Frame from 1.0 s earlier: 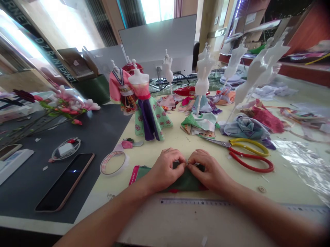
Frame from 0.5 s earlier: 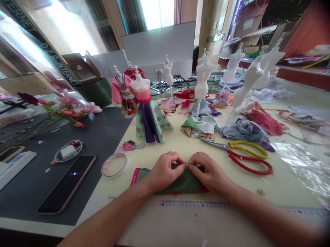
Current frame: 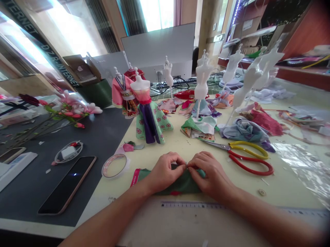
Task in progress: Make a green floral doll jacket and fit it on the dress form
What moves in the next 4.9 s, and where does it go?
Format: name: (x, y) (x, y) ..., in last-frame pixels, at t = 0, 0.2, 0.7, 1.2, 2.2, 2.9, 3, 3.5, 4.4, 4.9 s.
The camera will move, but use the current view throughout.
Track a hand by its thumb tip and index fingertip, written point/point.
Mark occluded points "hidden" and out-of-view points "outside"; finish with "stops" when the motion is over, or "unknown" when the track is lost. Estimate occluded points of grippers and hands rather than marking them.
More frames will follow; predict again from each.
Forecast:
right hand: (191, 167)/(189, 171) (191, 167)/(189, 172) (192, 167)/(189, 173) (193, 166)/(192, 172) (194, 166)/(192, 171) (195, 204)/(195, 214) (192, 228)/(198, 238) (189, 229)/(200, 243) (195, 176)/(192, 176) (195, 174)/(192, 175)

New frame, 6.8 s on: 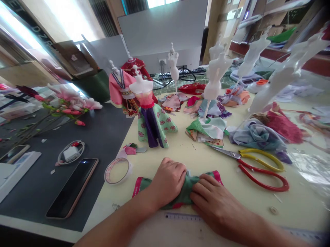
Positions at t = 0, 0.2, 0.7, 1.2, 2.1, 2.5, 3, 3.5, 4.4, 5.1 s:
right hand: (195, 199)/(197, 206) (195, 198)/(196, 205) (193, 195)/(193, 194) (192, 194)/(192, 192) (199, 179)/(196, 179) (199, 180)/(197, 183) (202, 185)/(200, 188) (198, 175)/(194, 179) stops

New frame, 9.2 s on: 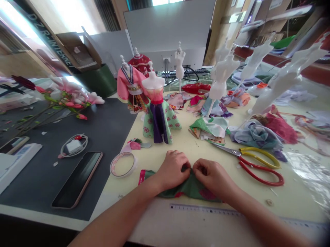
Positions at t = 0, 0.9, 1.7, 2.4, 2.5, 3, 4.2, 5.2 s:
right hand: (198, 171)/(197, 175) (199, 170)/(198, 174) (196, 171)/(194, 175) (196, 170)/(192, 173) (196, 170)/(192, 173) (197, 171)/(191, 173) (194, 167)/(192, 170) (194, 170)/(194, 174)

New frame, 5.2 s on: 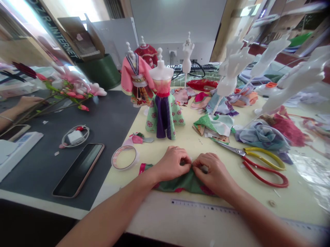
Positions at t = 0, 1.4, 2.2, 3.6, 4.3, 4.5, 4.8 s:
green floral doll jacket with pink trim: (189, 181) (177, 177) (179, 176) (181, 181) (181, 156) (181, 153) (179, 149)
left hand: (189, 164)/(190, 166) (168, 155)/(167, 160) (165, 163)/(163, 168) (154, 195)/(157, 187) (151, 146)/(155, 144) (154, 141)/(156, 142) (154, 134)/(154, 139)
right hand: (197, 167)/(197, 171) (192, 167)/(191, 172) (197, 163)/(193, 161) (206, 196)/(205, 191) (210, 149)/(209, 152) (208, 143)/(205, 146) (204, 136)/(202, 140)

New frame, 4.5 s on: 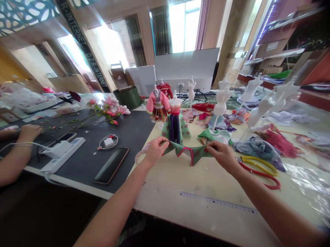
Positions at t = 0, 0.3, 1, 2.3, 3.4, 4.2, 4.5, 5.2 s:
green floral doll jacket with pink trim: (187, 153) (186, 150) (190, 168) (193, 187) stops
left hand: (169, 142)/(170, 144) (169, 138)/(169, 142) (167, 152)/(167, 150) (182, 188)/(184, 182) (187, 175)/(186, 179) (189, 180)/(187, 179) (187, 177)/(186, 180) (185, 180)/(185, 182)
right hand: (207, 146)/(206, 150) (204, 142)/(204, 145) (211, 153)/(209, 151) (207, 181)/(202, 179) (199, 176)/(201, 181) (202, 177)/(202, 181) (200, 176)/(201, 180) (205, 183)/(204, 185)

